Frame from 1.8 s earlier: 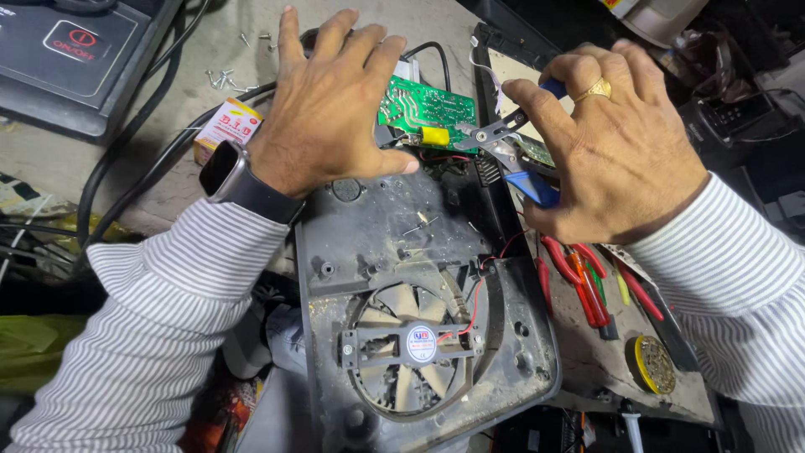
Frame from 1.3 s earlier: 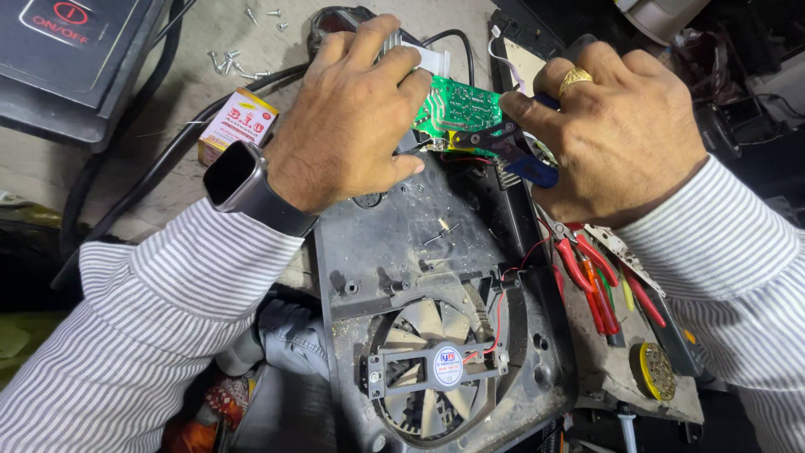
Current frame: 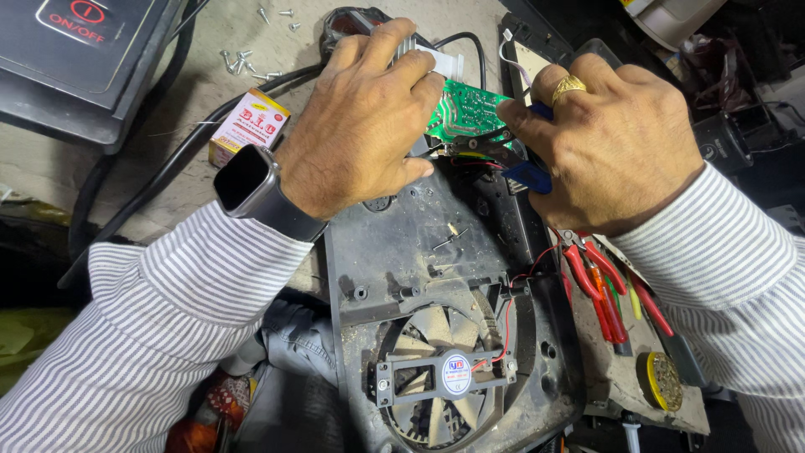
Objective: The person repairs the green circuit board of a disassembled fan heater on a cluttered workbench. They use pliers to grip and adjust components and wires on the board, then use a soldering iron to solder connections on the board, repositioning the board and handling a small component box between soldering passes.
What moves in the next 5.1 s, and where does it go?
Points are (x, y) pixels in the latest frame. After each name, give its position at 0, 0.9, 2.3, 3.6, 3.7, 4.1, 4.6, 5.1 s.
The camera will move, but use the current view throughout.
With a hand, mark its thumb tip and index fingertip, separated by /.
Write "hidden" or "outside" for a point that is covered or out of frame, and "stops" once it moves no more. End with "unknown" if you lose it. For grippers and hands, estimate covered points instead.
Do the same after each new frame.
blue-handled cutting pliers: (506, 151) (504, 150) (504, 147) (498, 151) (498, 152) (498, 153) (533, 174) (519, 200)
yellow capacitor: (468, 159) (467, 156) (468, 160) (469, 162) (469, 162) (469, 165) (452, 197) (511, 208)
left hand: (420, 165)/(429, 83) (421, 166)/(429, 80) (421, 168)/(429, 80) (419, 170)/(429, 84) (418, 170)/(428, 84) (419, 171)/(429, 81) (429, 149)/(432, 78) (409, 119)/(420, 61)
right hand: (553, 186)/(511, 108) (551, 184)/(513, 109) (550, 178)/(510, 108) (538, 191)/(510, 110) (542, 189)/(508, 112) (543, 182)/(510, 118) (502, 198)/(534, 155) (514, 231)/(546, 190)

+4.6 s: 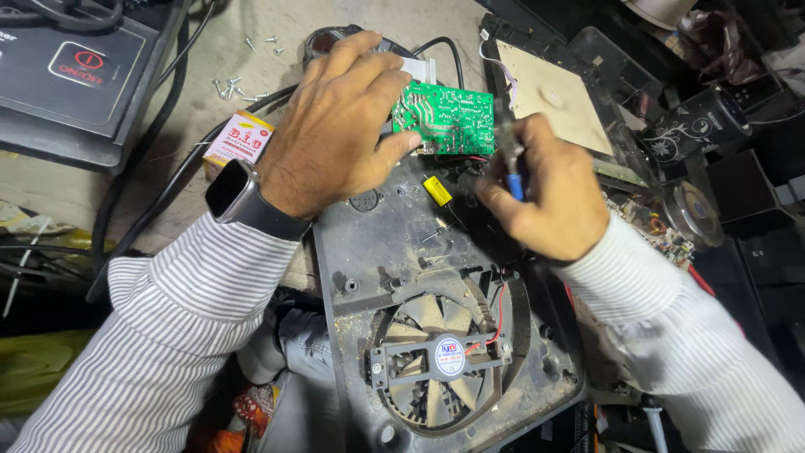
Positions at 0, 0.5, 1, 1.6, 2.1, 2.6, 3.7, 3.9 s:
blue-handled cutting pliers: (512, 161) (505, 188) (592, 242) (601, 222) stops
yellow capacitor: (436, 190) (496, 196) (569, 253) stops
small pink and yellow solder wire box: (239, 141) (239, 141) (239, 141) (269, 143) (288, 155) outside (562, 360) (639, 334)
left hand: (408, 147)/(403, 81) (385, 120)/(388, 66) (365, 82)/(351, 61) (280, 179)/(250, 141) (322, 191)/(251, 98) outside (592, 369)/(606, 360) (645, 350)/(653, 341)
right hand: (484, 187)/(510, 142) (504, 219)/(531, 176) (572, 261)/(624, 239) (590, 274)/(636, 222) (667, 392)/(678, 367) (528, 431)/(535, 388) (661, 410)/(710, 408) (655, 376)/(748, 403)

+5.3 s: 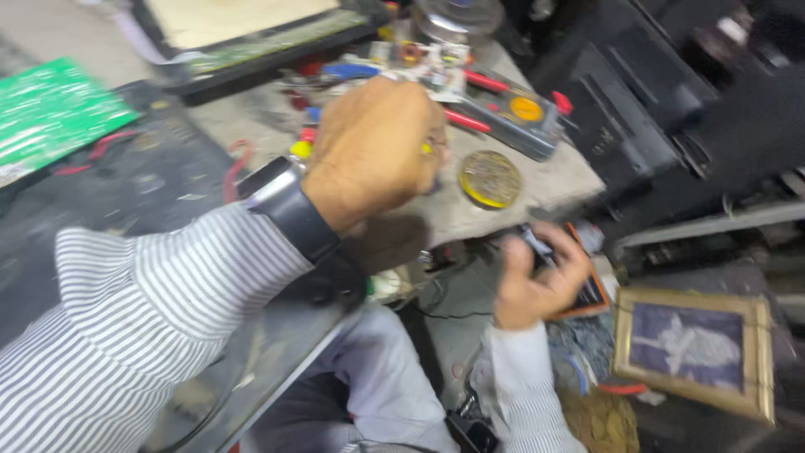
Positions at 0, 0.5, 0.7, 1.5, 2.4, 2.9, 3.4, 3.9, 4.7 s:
small pink and yellow solder wire box: (428, 148) outside outside outside outside outside outside outside outside
grey-handled soldering iron: (537, 244) (435, 218) (376, 203) (97, 132) (82, 142) (80, 141) (85, 141) (90, 141) (92, 131)
left hand: (440, 154)/(435, 143) outside outside outside outside outside outside outside outside
right hand: (510, 245)/(545, 234) (575, 204)/(542, 204) (574, 175)/(550, 173) (208, 110)/(205, 103) (193, 129)/(193, 113) (192, 126)/(192, 111) (196, 131)/(195, 110) (199, 131)/(198, 108) (203, 120)/(201, 101)

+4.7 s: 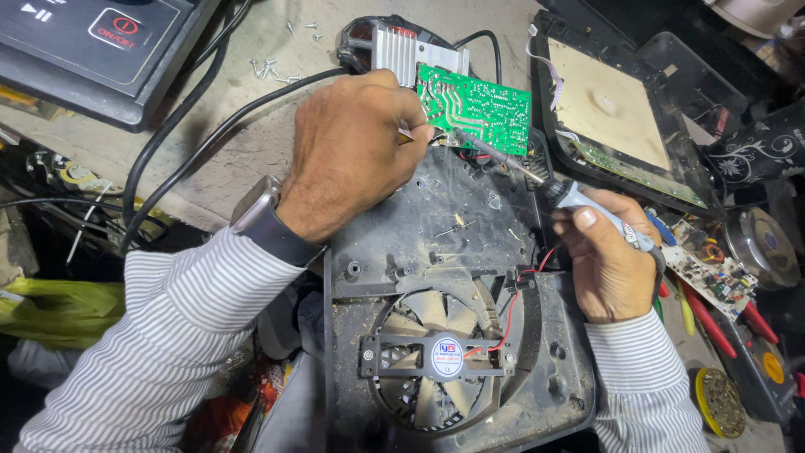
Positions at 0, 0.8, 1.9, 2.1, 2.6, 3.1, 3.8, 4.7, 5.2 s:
small pink and yellow solder wire box: (405, 133) (308, 108) (272, 130) stops
green circuit board with heat sink: (474, 109) (474, 109) (474, 116) (462, 108) (454, 106) (456, 109) (460, 105) (474, 107) (475, 105)
grey-handled soldering iron: (566, 194) (606, 193) outside (735, 154) (542, 70) (547, 70) (553, 69) (612, 143) (597, 130)
left hand: (426, 133)/(413, 126) (336, 141)/(314, 57) (426, 139)/(369, 60) (398, 127)/(351, 73) (414, 133)/(370, 67) (420, 133)/(386, 70) (426, 122)/(403, 79) (426, 125)/(404, 73) (424, 125)/(398, 67)
right hand: (586, 215)/(587, 198) (638, 216)/(628, 198) outside/(804, 313) (664, 211)/(721, 174) (470, 155)/(537, 71) (470, 155)/(540, 78) (470, 153)/(544, 77) (665, 127)/(653, 141) (653, 104)/(632, 126)

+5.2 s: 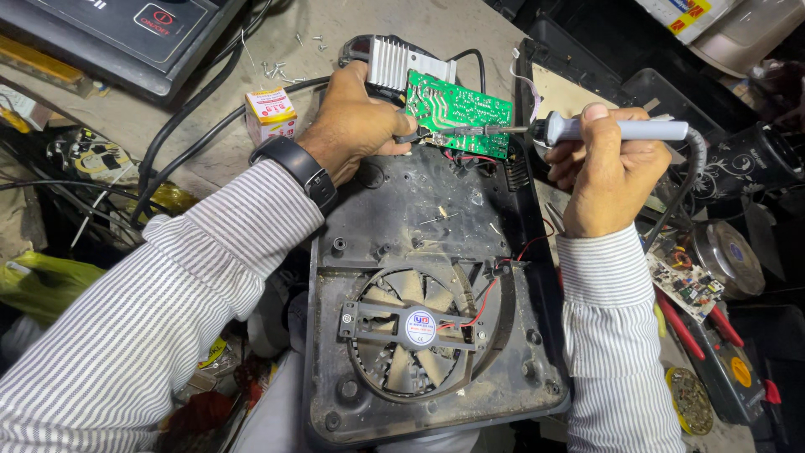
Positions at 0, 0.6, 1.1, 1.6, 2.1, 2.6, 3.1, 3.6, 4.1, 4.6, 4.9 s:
grey-handled soldering iron: (556, 130) (557, 107) (550, 107) (551, 138) (549, 152) (548, 155) (544, 162) (548, 156) (550, 147) (544, 160) (547, 155)
right hand: (600, 106)/(585, 127) (600, 76)/(593, 104) (594, 79)/(591, 103) (592, 127)/(578, 131) (588, 149)/(572, 150) (576, 161)/(569, 152) (569, 168)/(566, 160) (571, 165)/(567, 150) (581, 151)/(571, 141) (568, 171)/(565, 155) (572, 167)/(567, 150)

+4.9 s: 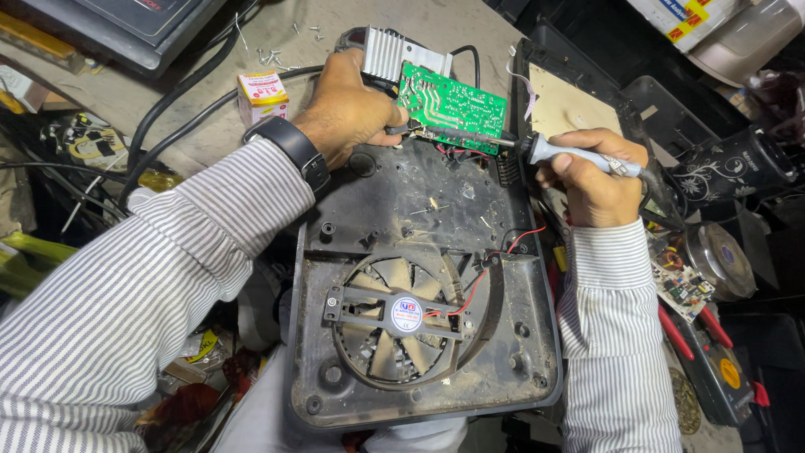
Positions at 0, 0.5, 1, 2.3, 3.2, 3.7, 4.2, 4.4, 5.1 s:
right hand: (563, 160)/(559, 144) (566, 154)/(560, 143) (570, 139)/(558, 140) (562, 159)/(556, 141) (555, 162)/(553, 144) (563, 157)/(559, 140) (562, 159)/(560, 142) (563, 156)/(560, 141) (573, 140)/(562, 137)

